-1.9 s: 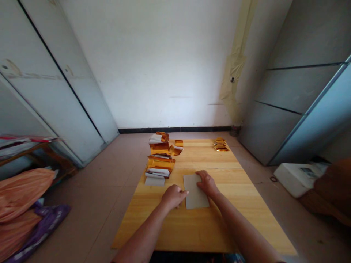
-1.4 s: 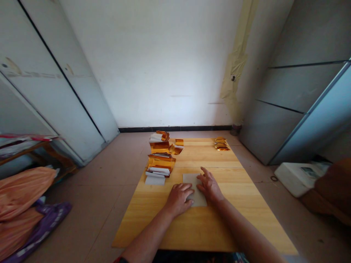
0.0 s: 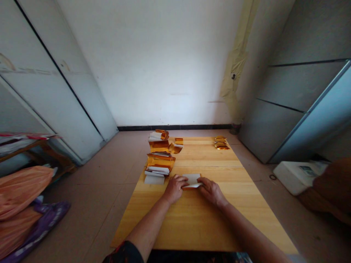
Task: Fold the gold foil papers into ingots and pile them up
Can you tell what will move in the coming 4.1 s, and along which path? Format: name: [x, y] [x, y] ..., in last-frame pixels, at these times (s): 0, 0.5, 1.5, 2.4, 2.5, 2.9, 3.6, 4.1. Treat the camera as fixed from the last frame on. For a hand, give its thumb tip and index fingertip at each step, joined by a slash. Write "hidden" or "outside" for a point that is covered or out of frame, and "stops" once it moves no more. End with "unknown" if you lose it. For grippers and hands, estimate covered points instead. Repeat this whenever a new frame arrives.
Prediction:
left hand: [179, 187]/[190, 183] [180, 186]/[183, 190] [190, 186]/[195, 180] [186, 186]/[188, 179] [185, 186]/[188, 180] [184, 183]/[187, 179] stops
right hand: [201, 187]/[197, 181] [197, 176]/[197, 178] stops

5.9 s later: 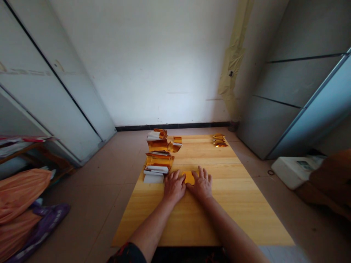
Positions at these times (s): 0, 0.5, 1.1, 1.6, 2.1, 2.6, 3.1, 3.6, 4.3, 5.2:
left hand: [183, 183]/[186, 175] [182, 183]/[186, 175] [180, 183]/[186, 175] [186, 182]/[186, 176] [186, 186]/[186, 177] [191, 189]/[192, 184] [192, 189]/[192, 182] [191, 186]/[192, 182] [188, 180]/[190, 180] [183, 175]/[186, 170]
right hand: [188, 183]/[192, 172] [198, 184]/[196, 174] [209, 183]/[200, 176] [191, 182]/[187, 181] [199, 184]/[196, 185] [199, 185]/[196, 185] [200, 184]/[196, 184] [199, 182]/[196, 184] [198, 182]/[196, 179] [199, 174]/[198, 171]

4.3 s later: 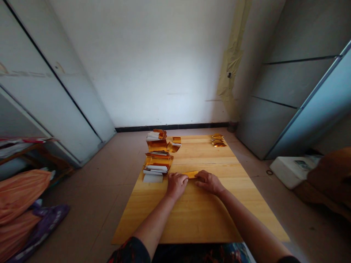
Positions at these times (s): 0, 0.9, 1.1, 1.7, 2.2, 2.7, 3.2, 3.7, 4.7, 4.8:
left hand: [186, 179]/[189, 180] [182, 174]/[184, 170] [181, 175]/[183, 169] [183, 177]/[185, 176] [186, 181]/[189, 179] [188, 186]/[190, 180] [187, 186]/[190, 181] [184, 187]/[187, 183] [181, 189]/[187, 183] [181, 189]/[187, 183]
right hand: [197, 181]/[194, 178] [197, 173]/[196, 171] [197, 173]/[196, 172] [198, 173]/[197, 174] [197, 176]/[197, 177] [198, 175]/[198, 176] [198, 177]/[199, 176] [204, 176]/[199, 175] [198, 178]/[196, 178] [198, 178]/[196, 178]

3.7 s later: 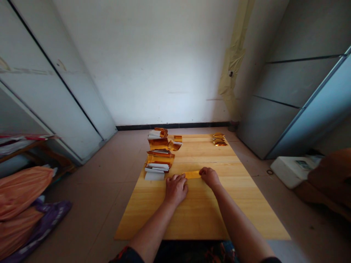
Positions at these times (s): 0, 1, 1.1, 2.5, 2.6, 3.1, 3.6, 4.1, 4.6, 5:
right hand: [205, 175]/[200, 174] [200, 177]/[197, 176] [200, 177]/[197, 177] [198, 178]/[199, 179] [199, 178]/[200, 179] [199, 178]/[200, 178] [198, 178]/[196, 180] [203, 177]/[201, 179] [195, 178]/[192, 179] [192, 180]/[193, 180]

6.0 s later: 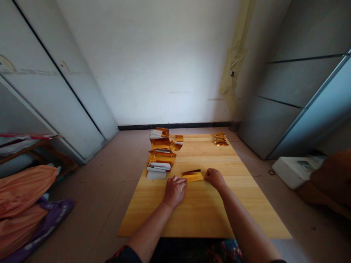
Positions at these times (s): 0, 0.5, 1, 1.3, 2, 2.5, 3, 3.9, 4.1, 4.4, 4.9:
gold foil paper sheet with white backing: [192, 176] [187, 176] [191, 176] [193, 177] [194, 179] [193, 181] stops
left hand: [182, 187]/[189, 186] [183, 186]/[188, 185] [184, 186]/[188, 186] [187, 182]/[189, 179] [187, 185]/[189, 187] [185, 185]/[185, 171] [183, 188]/[189, 185] [191, 201]/[193, 189] [192, 201]/[193, 189] [195, 202]/[195, 188] [191, 194]/[192, 190]
right hand: [208, 178]/[207, 178] [190, 178]/[190, 176] [203, 176]/[202, 174] [200, 181]/[197, 177] [203, 179]/[201, 172] [202, 184]/[200, 182] [204, 186]/[200, 186] [201, 188]/[195, 185] [202, 188]/[197, 186] [205, 188]/[200, 185] [203, 180]/[199, 177]

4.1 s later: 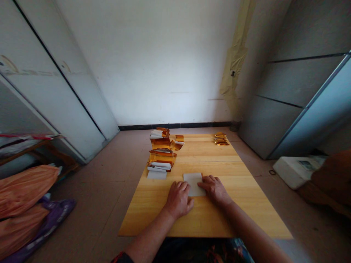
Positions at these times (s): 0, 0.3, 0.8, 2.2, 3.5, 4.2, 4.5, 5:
left hand: [193, 200]/[193, 188] [195, 201]/[195, 187] [192, 193]/[193, 190] stops
right hand: [202, 187]/[197, 186] [205, 188]/[201, 185] [204, 179]/[200, 176] [194, 186]/[192, 183] [201, 190]/[196, 188] [198, 191]/[197, 189] [201, 192]/[198, 189] [198, 186]/[199, 188]

